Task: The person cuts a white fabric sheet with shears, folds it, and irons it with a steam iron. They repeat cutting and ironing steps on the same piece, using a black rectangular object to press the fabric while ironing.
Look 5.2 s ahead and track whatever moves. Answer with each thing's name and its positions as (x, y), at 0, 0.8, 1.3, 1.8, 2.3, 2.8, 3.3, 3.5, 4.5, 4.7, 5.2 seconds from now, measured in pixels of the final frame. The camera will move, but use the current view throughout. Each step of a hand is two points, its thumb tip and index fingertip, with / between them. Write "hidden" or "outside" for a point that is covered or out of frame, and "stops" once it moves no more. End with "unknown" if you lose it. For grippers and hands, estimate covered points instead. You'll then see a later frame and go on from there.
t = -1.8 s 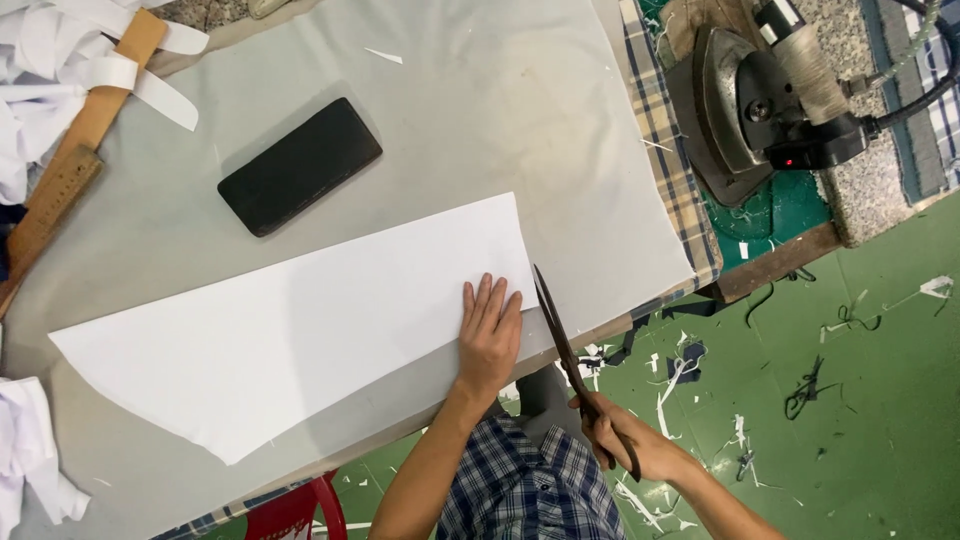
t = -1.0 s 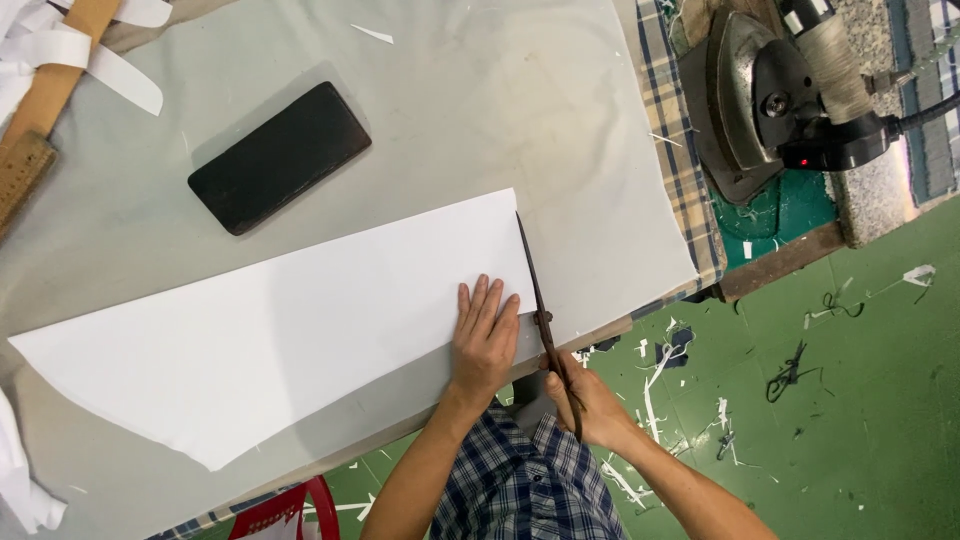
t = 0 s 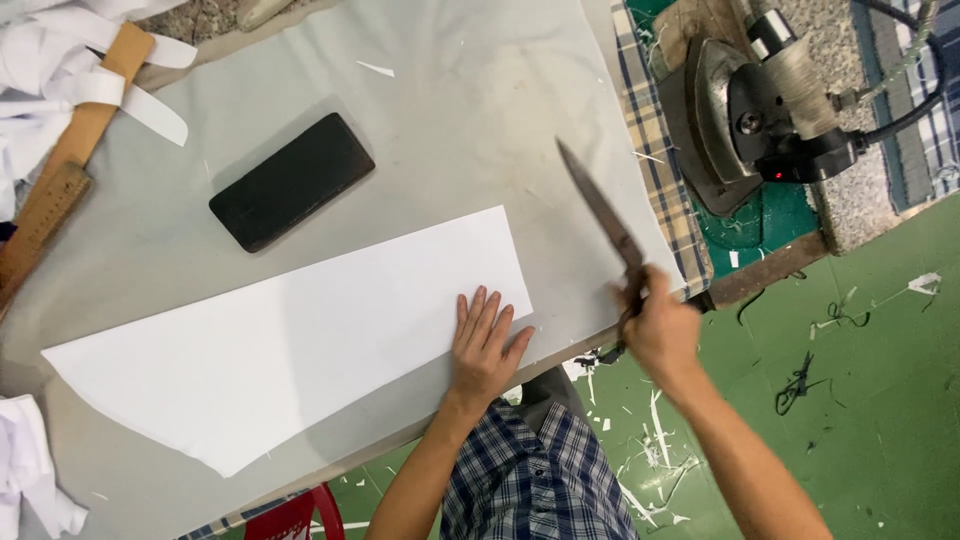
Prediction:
large dark metal shears: (626, 247) (651, 153) (515, 183) (477, 169) (461, 167) (456, 163) (511, 83) outside (493, 69) stops
white sleeve-shaped fabric piece: (290, 334) (290, 334) (307, 350) (326, 345) (327, 345) (326, 346) (327, 351) (315, 348) (344, 319) (307, 320) (306, 341)
left hand: (531, 325)/(514, 309) (520, 283)/(505, 286) (502, 281)/(494, 285) (502, 282)/(494, 285) (503, 281)/(494, 284) (500, 280)/(493, 285) (499, 283)/(490, 288) (499, 290)/(491, 291) (161, 345)/(142, 321) (49, 358)/(39, 367) (118, 492)/(118, 488)
right hand: (610, 293)/(641, 275) (718, 191)/(683, 158) (569, 148)/(582, 141) (514, 123)/(520, 126) (500, 118)/(498, 123) (501, 114)/(487, 117) (580, 25)/(523, 15) outside (468, 236)/(468, 222) (473, 227)/(475, 223) (526, 317)/(519, 320)

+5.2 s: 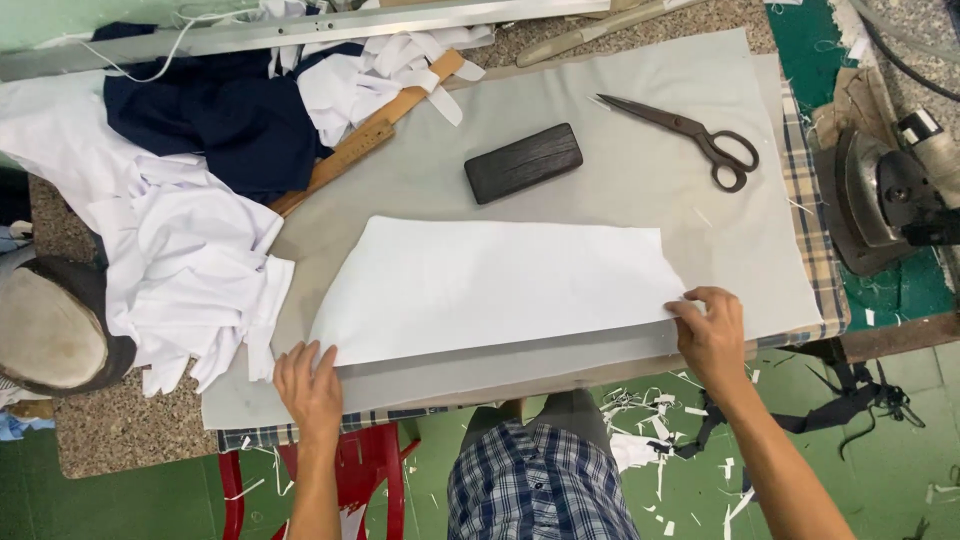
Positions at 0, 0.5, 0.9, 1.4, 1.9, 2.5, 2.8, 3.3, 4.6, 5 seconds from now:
white sleeve-shaped fabric piece: (487, 285) (483, 308) (465, 303) stops
steam iron: (893, 192) (893, 192) (893, 192) (894, 193) (886, 218) (496, 347) (380, 358) (334, 369) (602, 312) (614, 312)
black rectangular pressing block: (522, 162) (522, 162) (522, 162) (522, 162) (522, 162) (522, 162) (522, 162) (522, 162) (531, 162) (514, 274)
left hand: (322, 357)/(333, 347) (325, 394)/(338, 368) (483, 348)/(447, 316) (733, 335)/(701, 291) (610, 302)/(567, 271) (377, 337)/(346, 318) (266, 376)/(225, 375) (253, 400)/(213, 391) (524, 199)/(505, 145) (492, 301)/(502, 252)
right hand: (675, 307)/(671, 305) (697, 340)/(679, 320) (888, 241)/(926, 215) (913, 168)/(935, 137) (882, 204)/(895, 167) (470, 373)/(477, 338) (350, 385)/(358, 351) (298, 396)/(311, 361) (582, 284)/(608, 294) (604, 283)/(626, 297)

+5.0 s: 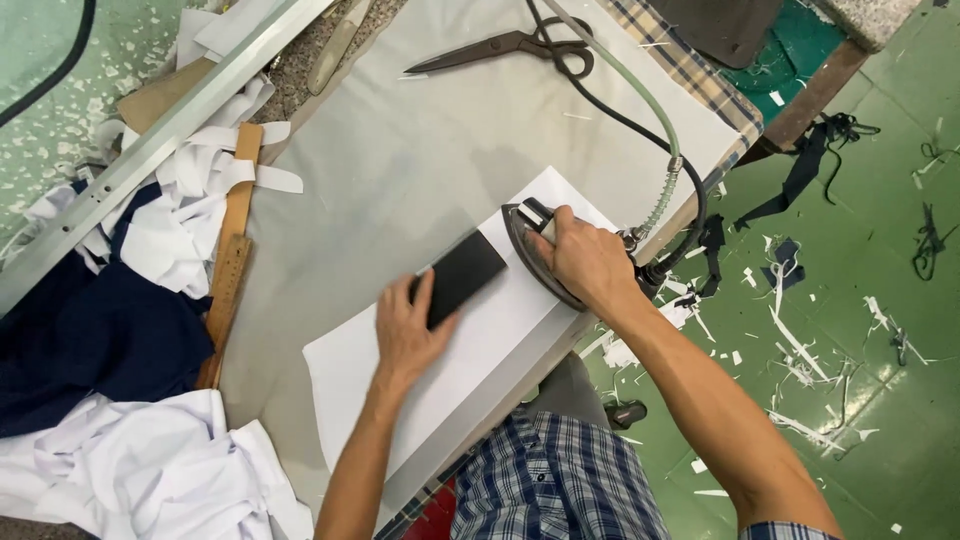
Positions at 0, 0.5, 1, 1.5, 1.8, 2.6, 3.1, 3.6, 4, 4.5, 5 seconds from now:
steam iron: (562, 252) (587, 230) (638, 155) (636, 151) (523, 259) (329, 379) (428, 304) (540, 227) (591, 182) (733, 12) outside
black rectangular pressing block: (456, 278) (513, 319) (580, 254) (437, 358) (359, 444) (343, 479) (327, 373) (332, 370) (333, 374) (465, 213) (415, 207)
left hand: (455, 313)/(431, 268) (527, 344)/(513, 305) (608, 275)/(592, 237) (466, 366)/(435, 346) (378, 436)/(343, 446) (359, 472)/(323, 485) (346, 371)/(306, 366) (357, 367)/(317, 356) (357, 370)/(319, 357) (493, 217)/(481, 184) (502, 311)/(459, 333)
right hand: (534, 238)/(563, 234) (562, 213)/(594, 209) (611, 138)/(644, 122) (610, 142)/(627, 112) (506, 286)/(503, 242) (285, 412)/(307, 380) (381, 313)/(416, 293) (505, 213)/(540, 205) (564, 164)/(596, 158) outside outside

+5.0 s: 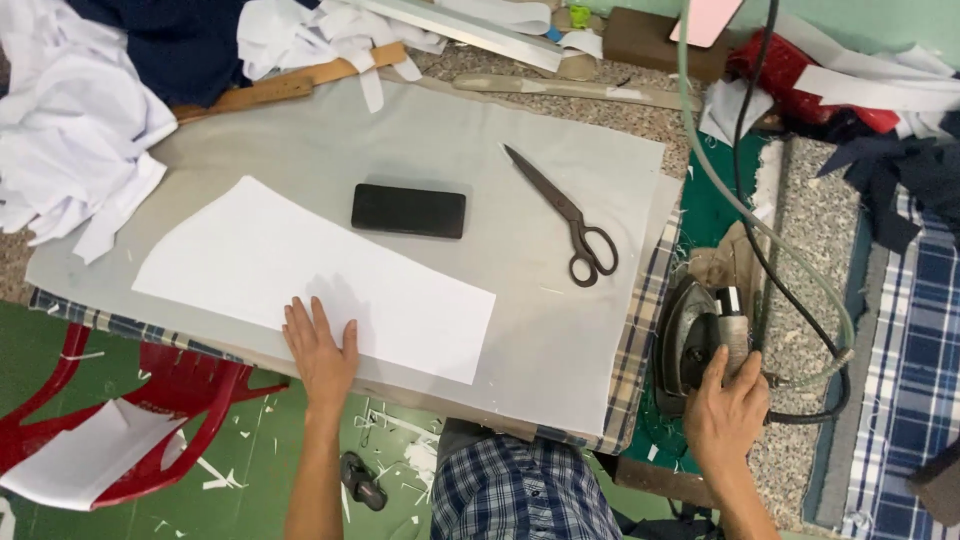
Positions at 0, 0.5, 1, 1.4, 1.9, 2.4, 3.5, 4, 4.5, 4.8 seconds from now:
large dark metal shears: (570, 213) (569, 210) (575, 228) (556, 327) (542, 315) (536, 316) (490, 304) (481, 301) (458, 291) (474, 295)
white sleeve-shaped fabric piece: (312, 280) (296, 287) (291, 297) (273, 288) stops
steam iron: (708, 348) (671, 347) stops
left hand: (352, 324)/(313, 298) (442, 347)/(404, 323) (493, 343)/(448, 330) (496, 322)/(456, 314) (481, 312)/(478, 308) (484, 310)/(479, 305) (484, 313)/(478, 311) (485, 315)/(476, 311) (485, 319)/(475, 313) (442, 292)/(413, 286)
right hand: (713, 377)/(725, 346) (599, 271)/(592, 236) (600, 277)/(600, 253) (600, 333)/(599, 351) (584, 333)/(587, 350) (575, 342)/(582, 347) (525, 329)/(536, 334) (514, 327)/(528, 334) (487, 322)/(510, 324) (510, 317)/(522, 326)

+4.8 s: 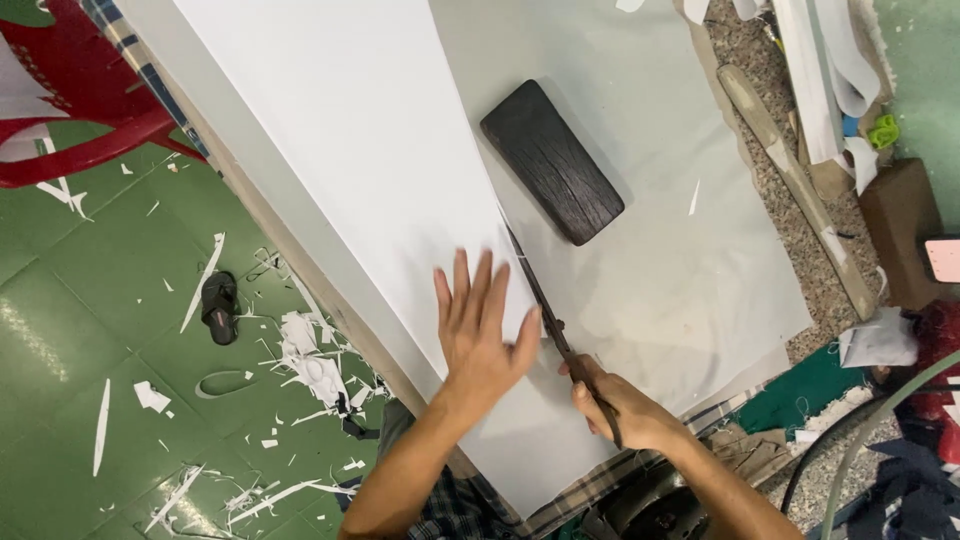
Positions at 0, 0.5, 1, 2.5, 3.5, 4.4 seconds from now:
large dark metal shears: (552, 326) (580, 354) (590, 289) (518, 257) (501, 214) (493, 190)
white sleeve-shaped fabric piece: (375, 150) (375, 150) (338, 92) (320, 59) (311, 48) (300, 43)
left hand: (536, 305)/(509, 269) (517, 264)/(504, 252) (494, 272)/(493, 276) (491, 285)/(492, 287) (485, 289)/(485, 295) (481, 290)/(477, 297)
right hand: (574, 386)/(554, 379) (617, 410)/(586, 405) (608, 346)/(608, 353) (530, 309)/(524, 318) (493, 264)/(501, 281) (493, 241)/(490, 255)

